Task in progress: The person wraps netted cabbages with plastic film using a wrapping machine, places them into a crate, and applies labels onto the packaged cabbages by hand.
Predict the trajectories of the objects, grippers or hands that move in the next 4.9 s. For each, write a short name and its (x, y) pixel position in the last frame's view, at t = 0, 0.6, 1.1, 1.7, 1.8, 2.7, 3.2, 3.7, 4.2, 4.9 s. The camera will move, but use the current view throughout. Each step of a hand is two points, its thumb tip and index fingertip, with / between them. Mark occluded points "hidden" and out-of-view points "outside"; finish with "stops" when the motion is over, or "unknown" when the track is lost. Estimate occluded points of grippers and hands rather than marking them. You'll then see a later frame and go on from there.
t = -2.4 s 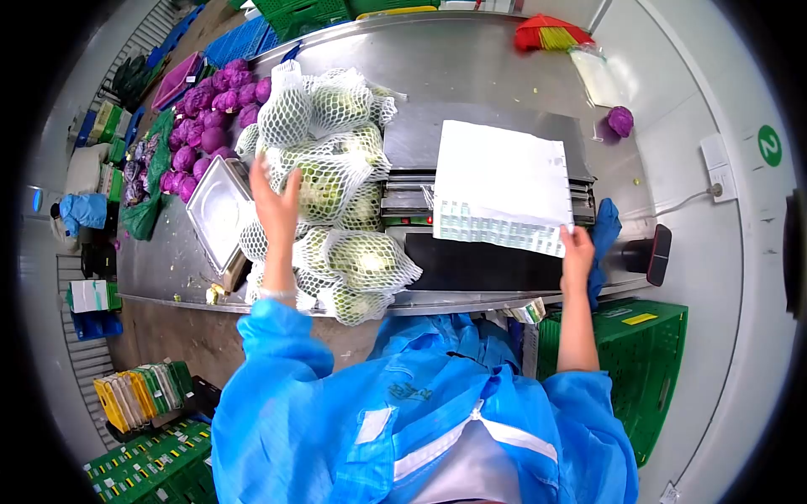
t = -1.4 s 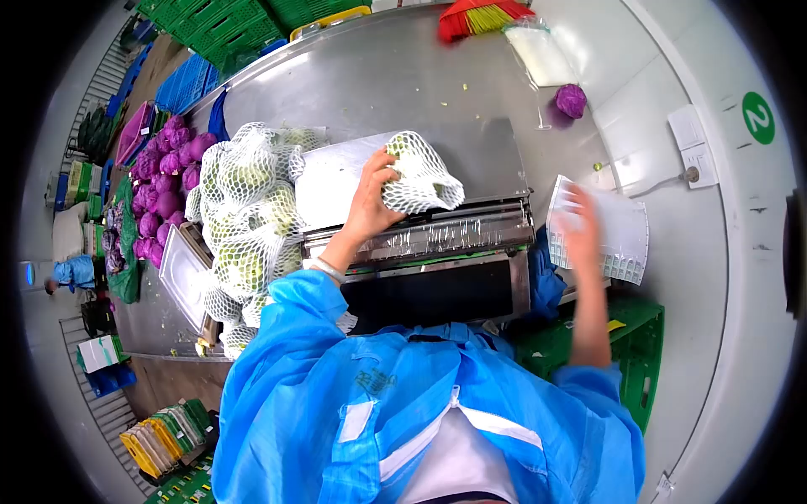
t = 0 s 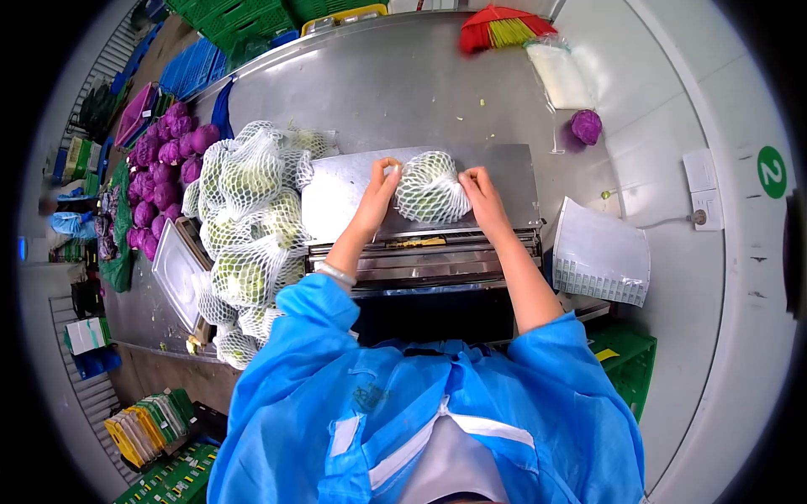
netted green cabbage: (431, 188) (423, 329) (433, 327) (420, 423) (422, 443) (613, 386) (604, 361) stops
netted green cabbage: (251, 173) (251, 173) (251, 173) (251, 173) (251, 173) (251, 173) (239, 177) (342, 161) (408, 202) (408, 202)
clear plastic film: (431, 220) (441, 290) (463, 323) (422, 251) (422, 251) (422, 251) (422, 251) (422, 251) (422, 251) (418, 234)
left hand: (402, 177)/(398, 165) (406, 308)/(415, 312) (375, 317)/(377, 333) (439, 384)/(434, 384) (453, 395)/(447, 395) (588, 393)/(613, 378) (249, 192)/(205, 182) (304, 179)/(296, 155) (360, 221)/(347, 209) (266, 226)/(275, 236)
right hand: (460, 181)/(465, 180) (453, 350)/(458, 319) (489, 322)/(489, 335) (434, 399)/(428, 384) (450, 433)/(437, 419) (616, 402)/(615, 388) (615, 353)/(632, 359) (421, 279)/(444, 228) (467, 240)/(481, 223) (565, 237)/(553, 245)

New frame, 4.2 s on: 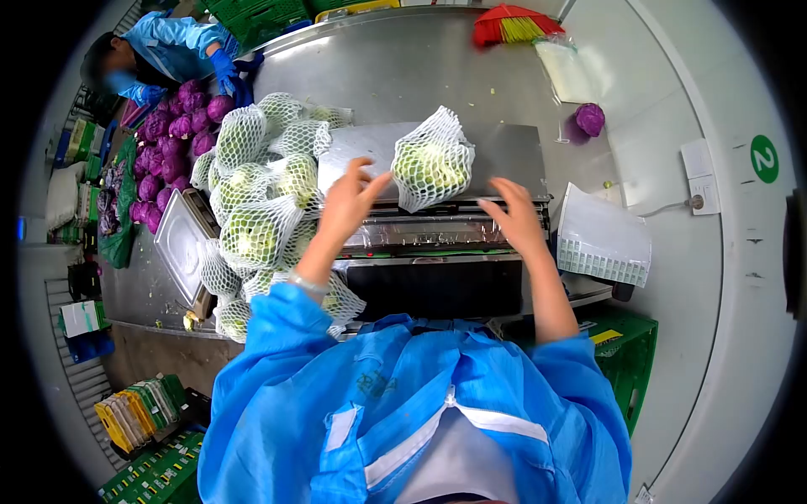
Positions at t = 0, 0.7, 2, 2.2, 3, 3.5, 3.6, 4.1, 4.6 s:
netted green cabbage: (431, 164) (431, 164) (450, 302) (449, 301) (472, 428) (601, 381) (592, 365) (582, 360) (582, 360)
netted green cabbage: (256, 234) (256, 234) (256, 234) (256, 234) (256, 234) (256, 234) (256, 234) (256, 234) (359, 168)
clear plastic film: (429, 233) (441, 192) (406, 298) (406, 290) (426, 217) stops
left hand: (385, 179)/(370, 171) (306, 159)/(312, 172) (389, 299)/(395, 314) (393, 279)/(387, 290) (515, 397)/(507, 401) (577, 353)/(582, 345) (563, 328)/(567, 319) (254, 231)/(223, 214) (327, 169)/(316, 150)
right hand: (485, 202)/(497, 189) (580, 183)/(570, 190) (492, 292)/(495, 308) (496, 285)/(504, 297) (511, 426)/(520, 407) (604, 400)/(605, 382) (603, 380)/(600, 365) (612, 356)/(624, 353) (378, 244)/(404, 186)

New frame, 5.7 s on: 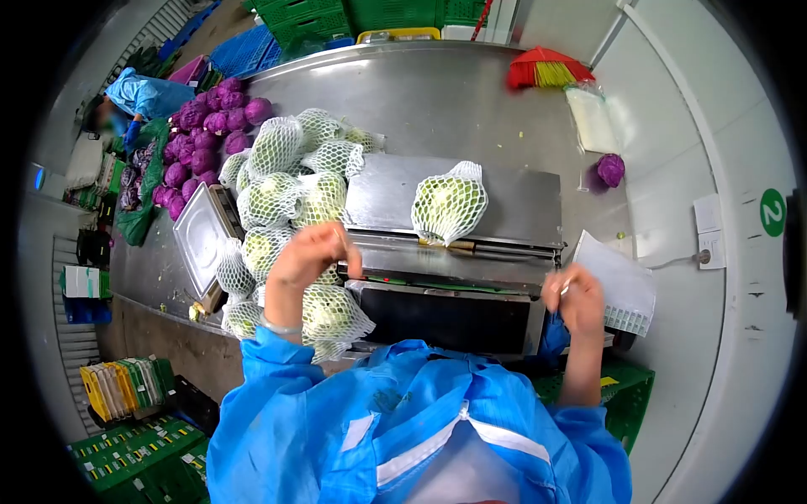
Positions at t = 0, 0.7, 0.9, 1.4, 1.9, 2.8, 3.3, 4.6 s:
netted green cabbage: (449, 205) (454, 220) (453, 284) (454, 337) (440, 351) (499, 465) (566, 427) hidden
netted green cabbage: (270, 199) (270, 199) (270, 199) (270, 199) (270, 199) (270, 199) (270, 199) (459, 208)
clear plastic film: (448, 267) (456, 241) (456, 284) (417, 328) (449, 264) stops
left hand: (340, 235)/(340, 248) (437, 248)/(441, 197) (429, 285)/(438, 273) (399, 322)/(401, 339) (436, 325)/(431, 321) (520, 439)/(522, 435) (562, 447)/(583, 425) (423, 229)/(425, 193)
right hand: (563, 272)/(561, 280) (481, 222)/(485, 214) (482, 309)/(489, 291) (499, 330)/(496, 350) (472, 338)/(467, 335) (494, 498)/(533, 454) (562, 443)/(577, 422) (456, 240)/(482, 189)

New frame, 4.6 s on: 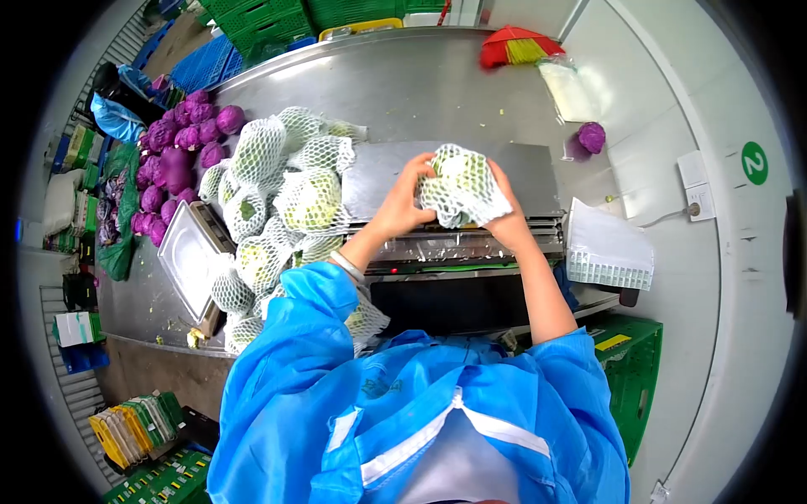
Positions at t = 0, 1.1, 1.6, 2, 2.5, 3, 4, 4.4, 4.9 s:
netted green cabbage: (460, 186) (470, 176) (472, 197) (473, 301) (465, 313) (463, 415) (618, 400) (605, 374) (612, 378)
clear plastic film: (448, 248) (464, 166) (462, 225) (470, 274) (429, 304) (451, 243) stops
left hand: (431, 211)/(429, 175) (405, 136)/(411, 143) (459, 203)/(451, 181) (441, 295)/(450, 307) (426, 292)/(418, 296) (477, 361)/(469, 363) (616, 420)/(628, 389) (530, 346)/(537, 315) (274, 266)/(251, 238)
right hand: (466, 217)/(485, 164) (537, 151)/(533, 154) (502, 199)/(499, 203) (506, 301)/(510, 316) (508, 301)/(513, 312) (485, 388)/(468, 385) (629, 415)/(636, 403) (616, 373)/(620, 375) (594, 335)/(603, 324)

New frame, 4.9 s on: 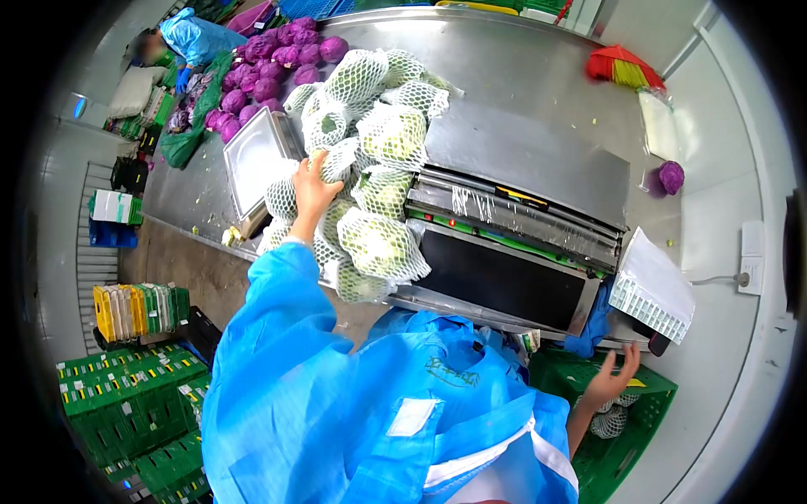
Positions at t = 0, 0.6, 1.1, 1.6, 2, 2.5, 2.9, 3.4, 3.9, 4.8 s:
netted green cabbage: (330, 164) (543, 156) (545, 157) (545, 157) (546, 158) (531, 259) (515, 293) (505, 311) (469, 398) (587, 446)
clear plastic film: (511, 217) (511, 217) (516, 224) (555, 175) (532, 184) (554, 245) (483, 278) (522, 223) stops
left hand: (336, 185)/(322, 152) (520, 169)/(549, 151) (465, 194)/(452, 192) (459, 102)/(464, 115) (531, 166)/(523, 128) (514, 229)/(510, 249) (467, 258)/(461, 279) (500, 290)/(503, 282) (532, 366)/(517, 370) (593, 459)/(618, 447)
right hand: (619, 357)/(631, 349) (548, 190)/(572, 147) (589, 240)/(603, 241) (667, 216)/(661, 214) (565, 167)/(572, 165) (560, 280)/(563, 278) (560, 295)/(549, 313) (527, 307)/(528, 294) (509, 390)/(514, 378) (585, 450)/(587, 450)

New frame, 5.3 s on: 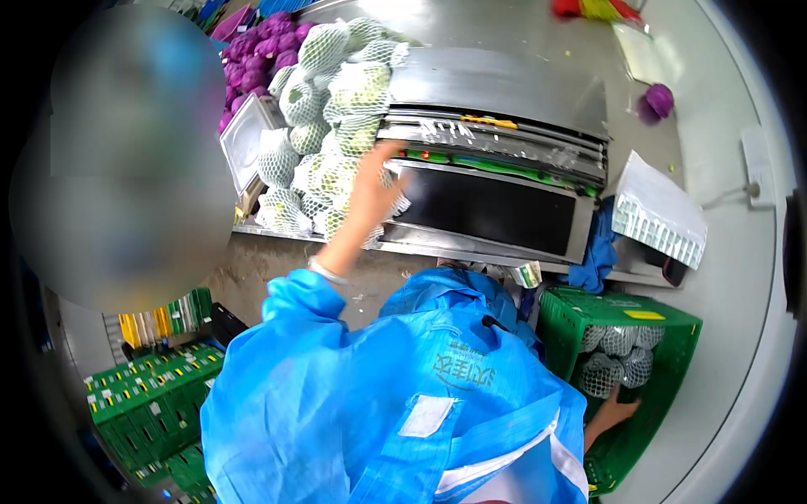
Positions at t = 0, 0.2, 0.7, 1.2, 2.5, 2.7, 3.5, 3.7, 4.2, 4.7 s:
netted green cabbage: (353, 186) (356, 185) (383, 101) (494, 74) (491, 80) (493, 87) (486, 213) (485, 217) (442, 269) (505, 334)
clear plastic film: (492, 139) (492, 139) (492, 139) (492, 139) (493, 101) (492, 106) (516, 219) (514, 225) (560, 186) hidden
left hand: (419, 187)/(410, 153) (354, 200)/(348, 154) (373, 120)/(359, 92) (453, 80)/(453, 73) (476, 102)/(481, 54) (475, 96)/(481, 66) (426, 176)/(420, 191) (453, 188)/(446, 190) (466, 225)/(472, 218) (545, 305)/(547, 292)
right hand: (616, 382)/(637, 394) (624, 318)/(646, 311) (420, 174)/(432, 134) (524, 94)/(548, 76) (521, 74)/(522, 80) (518, 81)/(523, 100) (544, 218)/(540, 238) (530, 214)/(534, 227) (491, 263)/(475, 250) (555, 353)/(567, 336)

